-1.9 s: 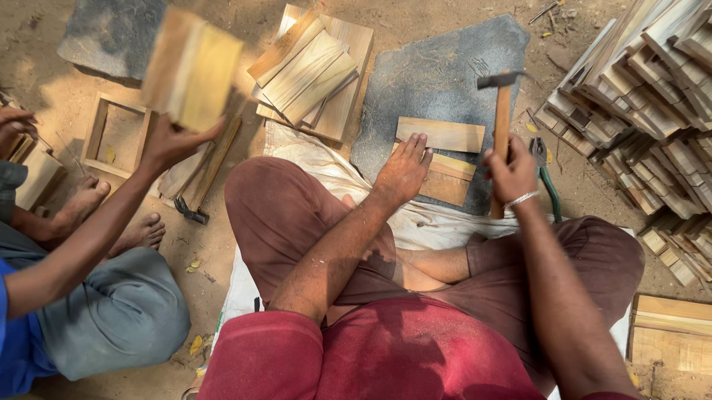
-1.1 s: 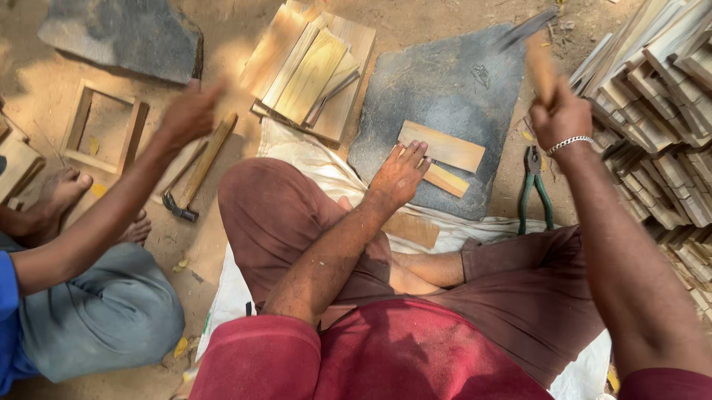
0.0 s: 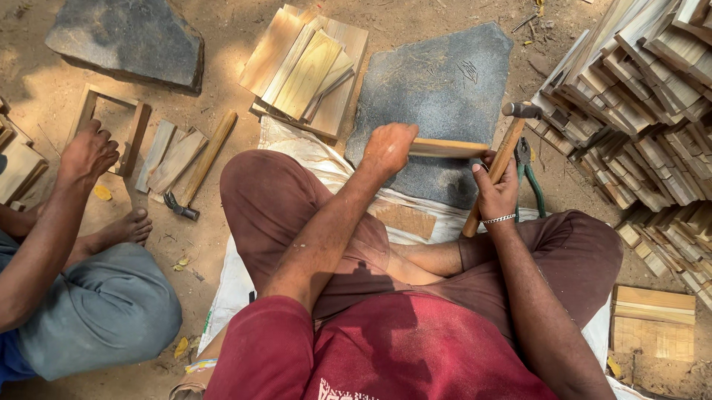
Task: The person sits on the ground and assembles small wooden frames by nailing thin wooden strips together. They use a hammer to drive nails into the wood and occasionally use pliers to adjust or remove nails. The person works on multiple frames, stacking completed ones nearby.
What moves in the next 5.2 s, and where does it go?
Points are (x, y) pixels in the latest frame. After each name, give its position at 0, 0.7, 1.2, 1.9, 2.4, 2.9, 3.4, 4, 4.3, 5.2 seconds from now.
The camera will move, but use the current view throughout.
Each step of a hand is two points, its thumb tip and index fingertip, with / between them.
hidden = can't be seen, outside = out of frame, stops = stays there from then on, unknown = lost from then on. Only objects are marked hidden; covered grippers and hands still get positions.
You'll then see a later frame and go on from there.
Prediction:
claw hammer with orange-brown wooden handle: (501, 159) (463, 222) (463, 222) (463, 222) (463, 222) (463, 222) (463, 222) (463, 222) (463, 222) (481, 180)
wide pale wooden strip: (445, 148) (424, 109) (422, 100) (443, 134) (444, 135) (445, 135) (443, 137) (445, 137) (443, 137) (437, 139)
narrow yellow-edged wooden strip: (415, 149) (415, 149) (424, 140) (448, 136) (451, 137) (450, 139) (452, 142) (453, 142) (448, 143) (427, 151)
left hand: (405, 144)/(410, 138) (400, 140)/(399, 123) (402, 134)/(398, 122) (404, 150)/(405, 141) stops
right hand: (476, 167)/(488, 156) (463, 165)/(473, 140) (471, 142)/(474, 138) (468, 142)/(471, 138) (468, 141)/(470, 138) (467, 140)/(470, 138) (467, 142)/(469, 140) (467, 141)/(469, 141) (467, 141)/(469, 141) (470, 211)/(494, 170)

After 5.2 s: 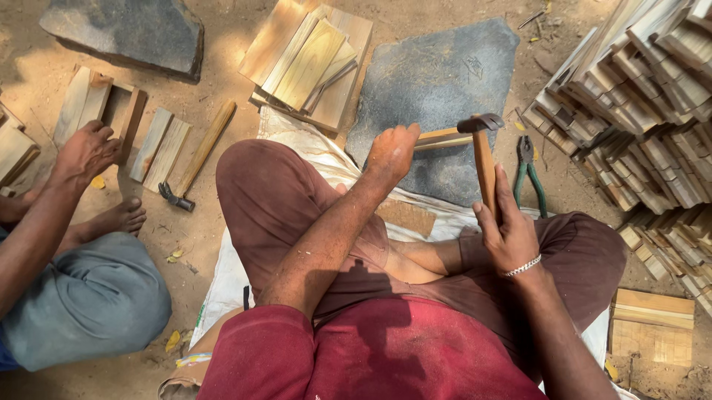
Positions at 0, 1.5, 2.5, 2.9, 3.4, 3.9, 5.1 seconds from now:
claw hammer with orange-brown wooden handle: (486, 178) (529, 134) (478, 171) (478, 177) (500, 205) (496, 185) (526, 187)
wide pale wooden strip: (443, 134) (448, 132) (449, 141) (449, 144) (448, 147) (446, 125) (425, 149)
narrow yellow-edged wooden strip: (442, 144) (444, 142) (446, 151) (445, 154) (447, 156) (449, 142) (427, 143)
left hand: (405, 143)/(411, 136) (408, 143)/(416, 135) (408, 146)/(418, 138) (412, 146)/(421, 139) (421, 140)/(427, 134) (436, 133)/(432, 127) (383, 136)/(389, 125)
right hand: (474, 208)/(500, 168) (502, 178)/(537, 137) (480, 199)/(489, 155) (480, 207)/(489, 165) (483, 217)/(513, 178) (485, 210)/(516, 163) (509, 211)/(545, 171)

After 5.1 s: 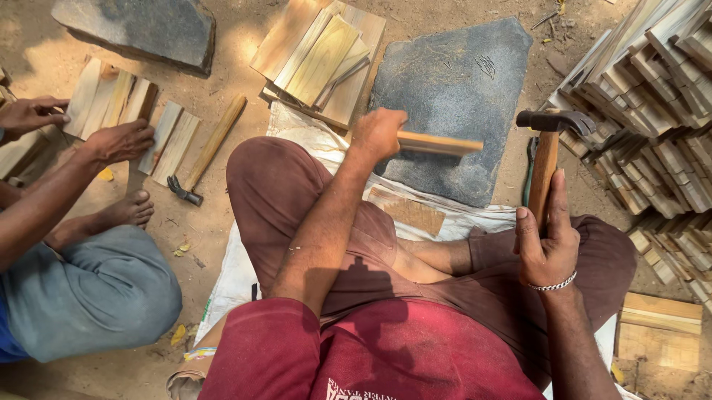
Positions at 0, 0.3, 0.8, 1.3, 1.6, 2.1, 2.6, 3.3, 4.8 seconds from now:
claw hammer with orange-brown wooden handle: (541, 187) (515, 182) (614, 246) (507, 204) (499, 194) (549, 170) (488, 161) stops
wide pale wooden strip: (436, 148) (443, 147) (446, 141) (436, 119) (438, 118) (448, 119) (448, 127) (471, 126) (474, 128)
narrow yellow-edged wooden strip: (438, 141) (445, 142) (449, 135) (436, 141) (445, 137) (450, 112) (449, 120) (473, 119) (475, 124)
left hand: (395, 134)/(400, 123) (402, 139)/(411, 135) (407, 146)/(411, 134) (407, 145)/(414, 108) (414, 156)/(422, 125) (408, 126)/(414, 119) (407, 133)/(418, 121) (443, 126)/(438, 116) (462, 119)/(463, 118)
right hand: (523, 211)/(561, 171) (499, 205)/(533, 169) (523, 210)/(536, 193) (489, 216)/(522, 183) (485, 206)/(518, 172) (497, 184)/(541, 148) (475, 183)/(500, 148) stops

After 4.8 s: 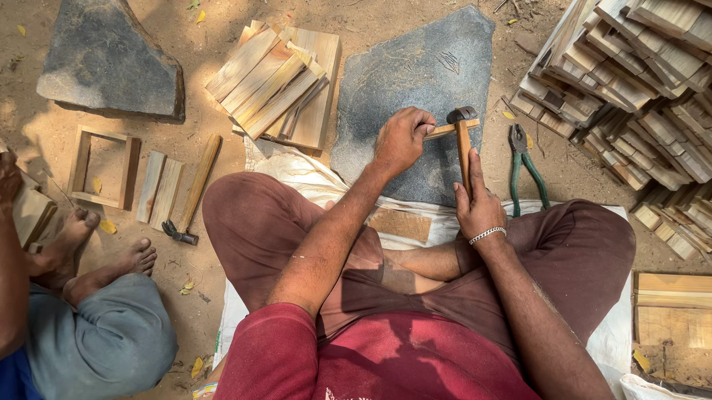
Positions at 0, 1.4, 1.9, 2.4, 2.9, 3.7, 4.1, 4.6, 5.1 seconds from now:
claw hammer with orange-brown wooden handle: (466, 164) (481, 165) (470, 165) (509, 165) (467, 165) (504, 165) (458, 175) (471, 165) (495, 191)
wide pale wooden strip: (443, 132) (447, 131) (440, 134) (443, 128) (435, 137) (441, 135) (438, 136) (436, 137) (411, 122)
narrow yellow-edged wooden strip: (443, 129) (447, 127) (440, 130) (443, 124) (435, 132) (442, 131) (438, 132) (436, 132) (413, 145)
left hand: (430, 126)/(430, 125) (431, 128)/(431, 127) (430, 129)/(431, 128) (427, 129)/(428, 131) (429, 126)/(427, 129) (410, 142)/(414, 132) (408, 144)/(413, 131) (406, 142)/(410, 134) (404, 206)/(402, 201)
right hand: (455, 187)/(478, 150) (470, 187)/(495, 148) (472, 199)/(486, 156) (485, 189)/(519, 151) (467, 195)/(481, 150) (484, 189)/(517, 152) (452, 186)/(480, 151) (464, 193)/(480, 151) (478, 202)/(508, 171)

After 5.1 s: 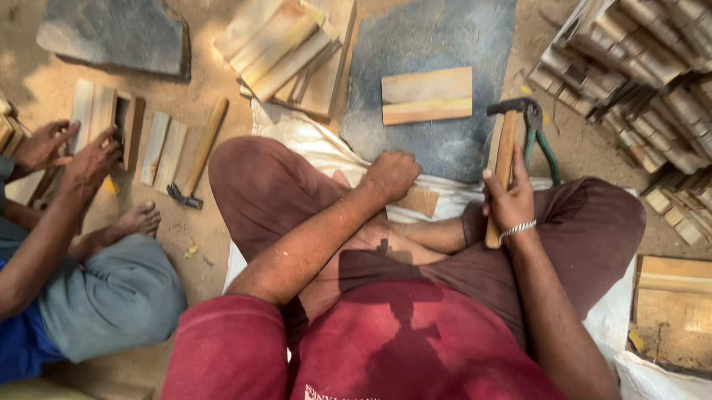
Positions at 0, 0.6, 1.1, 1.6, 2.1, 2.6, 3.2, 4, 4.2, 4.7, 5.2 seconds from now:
claw hammer with orange-brown wooden handle: (503, 164) (504, 161) (469, 112) (466, 119) (465, 117) (464, 123) (511, 16) (480, 149) (497, 150) (514, 92) (478, 88)
wide pale wooden strip: (426, 86) (426, 86) (426, 86) (426, 86) (426, 86) (426, 86) (426, 86) (426, 86) (423, 98) (447, 77) (445, 71)
narrow yellow-edged wooden strip: (427, 110) (427, 110) (427, 110) (427, 110) (427, 110) (427, 110) (427, 110) (427, 110) (425, 118) (446, 86) (445, 82)
brown wooden strip: (409, 199) (426, 152) (421, 137) (419, 145) (418, 144) (420, 150) (423, 149) (423, 148) (427, 140) (444, 94) (441, 90)
left hand: (409, 180)/(407, 175) (413, 163)/(426, 140) (391, 131)/(380, 109) (391, 132)/(383, 111) (391, 135)/(384, 122) (401, 145)/(394, 124) (413, 149)/(415, 132) (403, 165)/(397, 122) (392, 152)/(401, 121) (401, 81)/(406, 80) (399, 78)/(406, 73)
right hand: (485, 175)/(517, 145) (485, 169)/(517, 140) (451, 130)/(468, 116) (450, 141)/(469, 122) (448, 141)/(468, 122) (448, 143)/(468, 123) (494, 38)/(506, 43) (460, 149)/(466, 151) (475, 146)/(478, 149) (496, 115)/(533, 65) (472, 130)/(471, 72)

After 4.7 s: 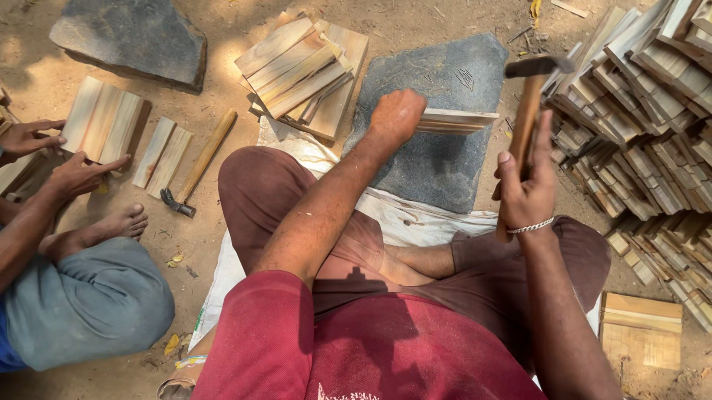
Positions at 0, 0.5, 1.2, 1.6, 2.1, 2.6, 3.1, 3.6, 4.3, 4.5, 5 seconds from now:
claw hammer with orange-brown wooden handle: (521, 139) (488, 131) (623, 179) (494, 148) (574, 202) (549, 201) (578, 218) (569, 222) (589, 226) (642, 222) (482, 234)
wide pale wooden strip: (454, 116) (453, 110) (454, 111) (449, 112) (478, 133) (487, 141) (534, 150) (546, 154) (517, 149) (472, 158) (454, 120)
narrow yellow-edged wooden strip: (452, 123) (450, 119) (452, 119) (448, 119) (475, 141) (480, 150) hidden hidden hidden (464, 163) (456, 140)
brown wooden strip: (448, 130) (447, 126) (447, 126) (445, 126) (470, 148) (474, 158) hidden hidden hidden (459, 167) (455, 161)
left hand: (410, 113)/(414, 113) (409, 110)/(415, 106) (409, 116)/(415, 109) (413, 115)/(418, 110) (462, 136)/(464, 128) (464, 145)/(464, 136) (514, 151)/(517, 145) (526, 155)/(535, 141) (459, 144)/(456, 144) (425, 157)/(428, 150) (427, 157)/(427, 141)
right hand: (502, 157)/(540, 118) (477, 168)/(484, 116) (521, 172)/(532, 144) (484, 176)/(503, 136) (546, 216)/(605, 193) (517, 217)/(568, 188) (554, 239)/(606, 212) (554, 234)/(602, 205) (561, 240)/(619, 213) (584, 239)/(665, 224) (470, 244)/(492, 211)

